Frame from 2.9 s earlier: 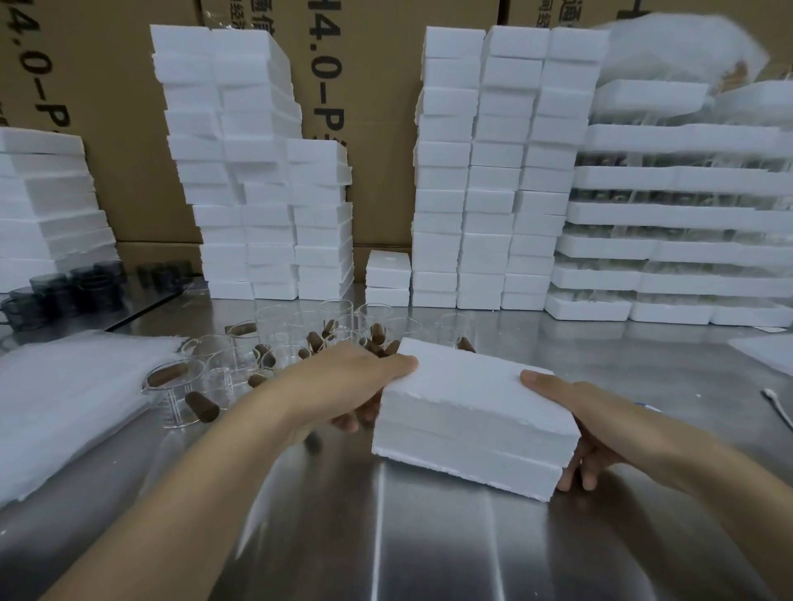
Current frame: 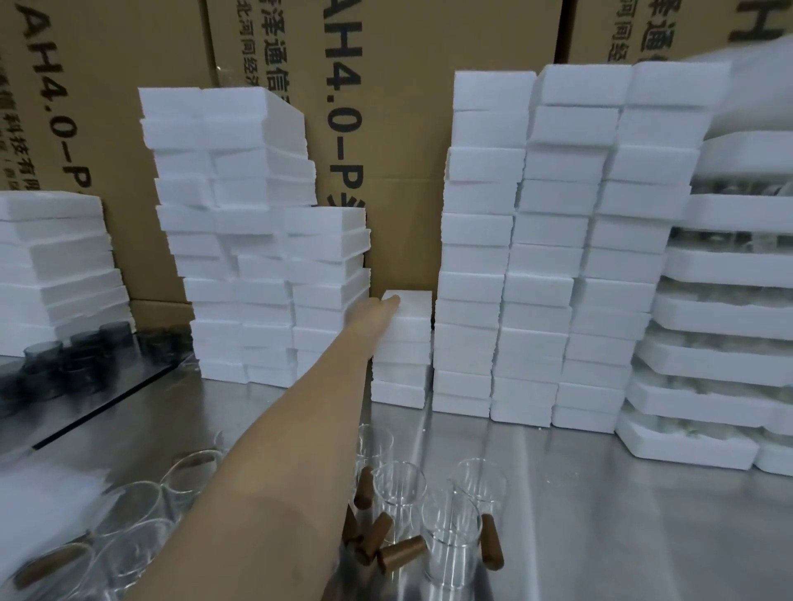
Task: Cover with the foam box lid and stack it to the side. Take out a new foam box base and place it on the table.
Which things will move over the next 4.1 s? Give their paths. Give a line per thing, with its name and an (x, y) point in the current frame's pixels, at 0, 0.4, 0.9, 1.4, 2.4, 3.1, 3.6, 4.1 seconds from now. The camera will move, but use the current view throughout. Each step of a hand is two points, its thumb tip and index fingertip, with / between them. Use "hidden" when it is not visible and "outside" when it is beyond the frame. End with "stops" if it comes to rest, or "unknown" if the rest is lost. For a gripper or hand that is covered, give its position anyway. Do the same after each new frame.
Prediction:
white foam box base: (322, 221) hidden hidden hidden hidden hidden hidden outside
white foam box lid: (325, 247) hidden hidden hidden hidden hidden hidden outside

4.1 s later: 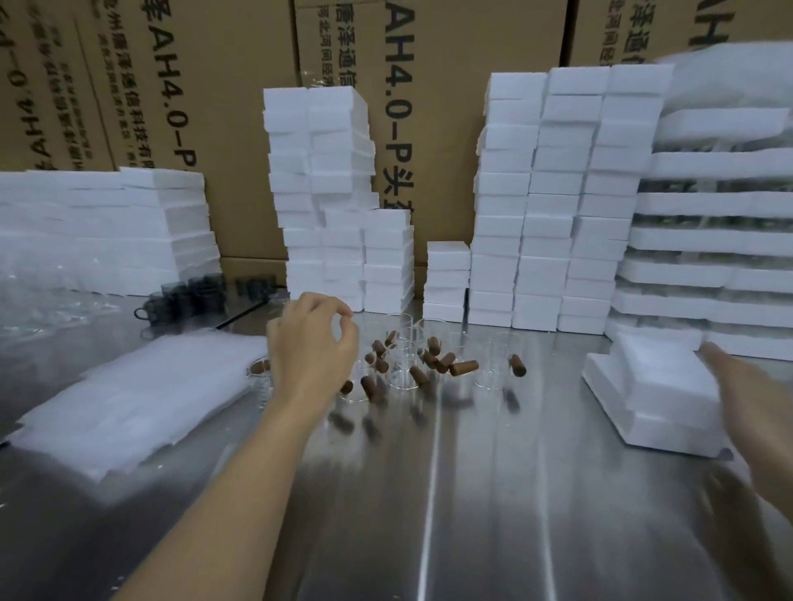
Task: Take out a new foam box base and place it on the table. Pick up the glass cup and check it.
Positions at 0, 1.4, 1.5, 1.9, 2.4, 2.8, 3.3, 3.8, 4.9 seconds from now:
white foam box base: (663, 374) (546, 324) (507, 373) (511, 444) (511, 464) stops
white foam box lid: (638, 415) (684, 428) stops
bubble wrap pouch: (143, 394) (152, 356) (150, 362) (165, 348) (465, 341) (514, 406) (492, 408) (488, 408) (500, 458)
glass cup with wooden handle: (502, 362) (502, 362) (502, 362) (502, 362) (502, 362) (502, 362) (505, 361) (513, 362) (491, 303)
left hand: (341, 318)/(350, 317) (239, 312)/(227, 296) (228, 301)/(223, 283) (224, 301)/(238, 285) (486, 372)/(502, 352) (539, 454)/(550, 434) (580, 492)/(560, 457) (595, 483)/(557, 451) (493, 337)/(459, 290)
right hand: (708, 339)/(703, 359) (586, 395)/(570, 381) (588, 416)/(557, 412) (601, 436)/(569, 463) (608, 420)/(572, 420) (610, 395)/(583, 386) (514, 359)/(539, 372) (531, 359)/(551, 374) (561, 332)/(558, 316)

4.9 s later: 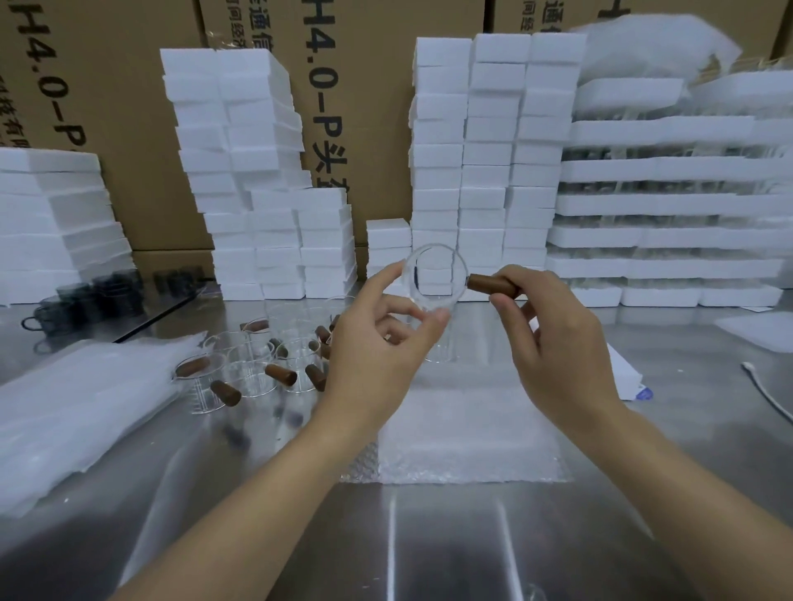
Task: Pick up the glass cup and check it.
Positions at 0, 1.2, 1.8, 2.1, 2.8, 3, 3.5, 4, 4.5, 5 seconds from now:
glass cup with wooden handle: (435, 276) (431, 279) (452, 288) (453, 298) (446, 310) (442, 316) (454, 305) (454, 325) (453, 316) (443, 321)
left hand: (438, 308)/(400, 263) (434, 311)/(407, 238) (458, 313)/(422, 251) (463, 321)/(428, 266) (452, 329)/(432, 249) (450, 333)/(423, 263) (457, 332)/(428, 256) (432, 344)/(432, 272) (449, 346)/(431, 283) (456, 353)/(438, 284)
right hand: (503, 297)/(499, 281) (498, 284)/(487, 268) (533, 254)/(502, 314) (529, 255)/(495, 311) (513, 269)/(479, 292) (500, 291)/(477, 290) (469, 337)/(478, 269) (448, 349)/(460, 267) (461, 343)/(479, 278) (465, 340)/(474, 273)

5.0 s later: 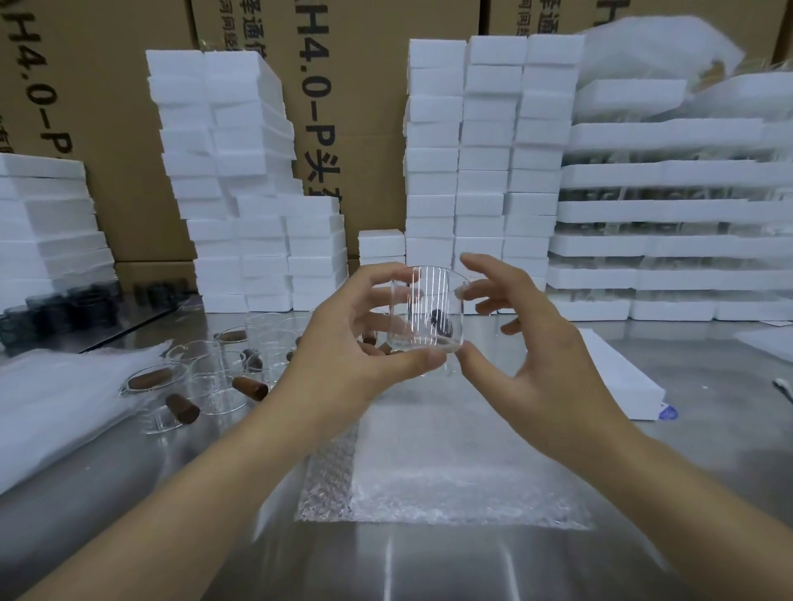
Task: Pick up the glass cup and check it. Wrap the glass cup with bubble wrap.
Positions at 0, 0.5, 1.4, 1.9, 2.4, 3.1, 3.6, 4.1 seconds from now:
bubble wrap pouch: (444, 455) (444, 455) (427, 398) (342, 405) (383, 406) (294, 372) (336, 256) (342, 313)
glass cup with wooden handle: (426, 309) (425, 291) (539, 263) (552, 272) (484, 271) (421, 338) (437, 305) (432, 341)
left hand: (448, 358)/(426, 276) (437, 329)/(412, 246) (405, 354)/(415, 345) (474, 428)/(433, 413) (408, 334)/(409, 347) (438, 329)/(442, 318) (420, 317)/(428, 278) (441, 342)/(461, 313)
right hand: (458, 344)/(468, 263) (462, 324)/(445, 328) (559, 283)/(542, 298) (544, 300)/(546, 307) (499, 300)/(486, 307) (442, 357)/(436, 380) (452, 341)/(437, 343) (445, 357)/(439, 372)

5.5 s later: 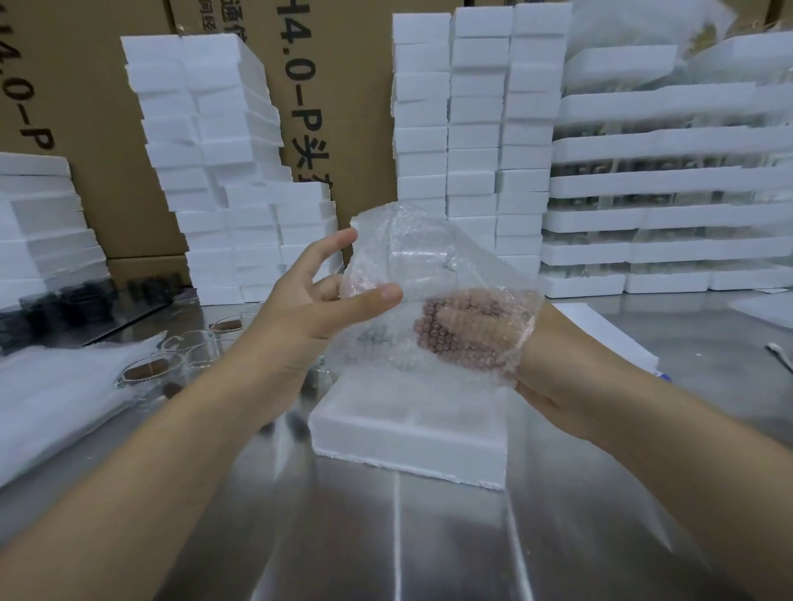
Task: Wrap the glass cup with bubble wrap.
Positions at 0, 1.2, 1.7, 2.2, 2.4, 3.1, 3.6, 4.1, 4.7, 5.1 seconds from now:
bubble wrap pouch: (431, 297) (442, 323) (457, 317) (446, 314) (412, 290) (444, 301) (430, 283) (405, 295) (429, 315) (426, 315)
glass cup with wooden handle: (419, 252) (399, 280) (395, 274) (390, 274) (356, 266) (402, 285) (403, 281) (404, 286) (431, 315) (430, 314)
left hand: (404, 296)/(365, 228) (405, 287)/(383, 223) (405, 284)/(380, 243) (404, 271)/(390, 254) (362, 248)/(359, 248) (392, 266)/(419, 270) (409, 269)/(409, 269) (416, 282)/(397, 267) (457, 329)/(435, 280) (458, 332)/(430, 281)
right hand: (438, 321)/(427, 306) (431, 362)/(411, 338) unknown

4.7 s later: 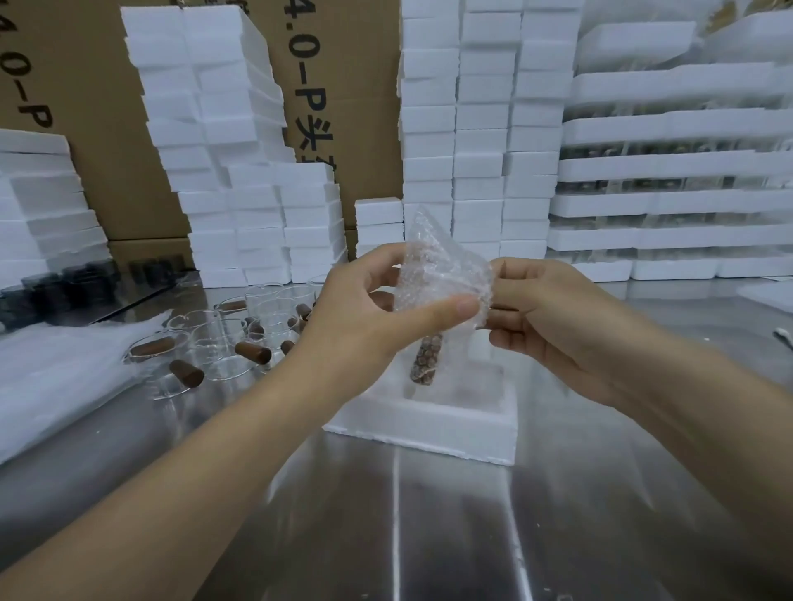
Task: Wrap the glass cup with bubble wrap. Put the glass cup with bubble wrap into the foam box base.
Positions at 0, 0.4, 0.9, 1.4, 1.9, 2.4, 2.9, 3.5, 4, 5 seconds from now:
white foam box lid: (627, 315) (627, 315) (627, 315) (627, 315) (627, 315) (627, 315) (627, 315) (627, 315) (627, 315) (552, 320)
bubble wrap pouch: (440, 291) (437, 291) (439, 286) (405, 282) (419, 292) (401, 343) (402, 355) (409, 366) (422, 367) (421, 366)
glass cup with wooden handle: (442, 291) (441, 291) (443, 286) (400, 270) (397, 287) (392, 347) (393, 358) (394, 369) (404, 371) (402, 369)
left hand: (470, 304)/(447, 257) (470, 307)/(442, 258) (469, 300)/(437, 249) (415, 256)/(386, 238) (416, 270)/(405, 261) (381, 228)/(397, 263) (390, 247)/(409, 282) (418, 294)/(432, 312) (420, 302)/(417, 341) (393, 353)/(426, 318)
right hand: (463, 298)/(459, 298) (455, 320)/(436, 304) (458, 293)/(444, 304) (432, 306)/(425, 304) (428, 316)/(432, 316) (427, 344)/(446, 365) (424, 358)/(463, 376) (421, 376)/(472, 387) (447, 364)/(432, 348) (570, 339)/(555, 312)

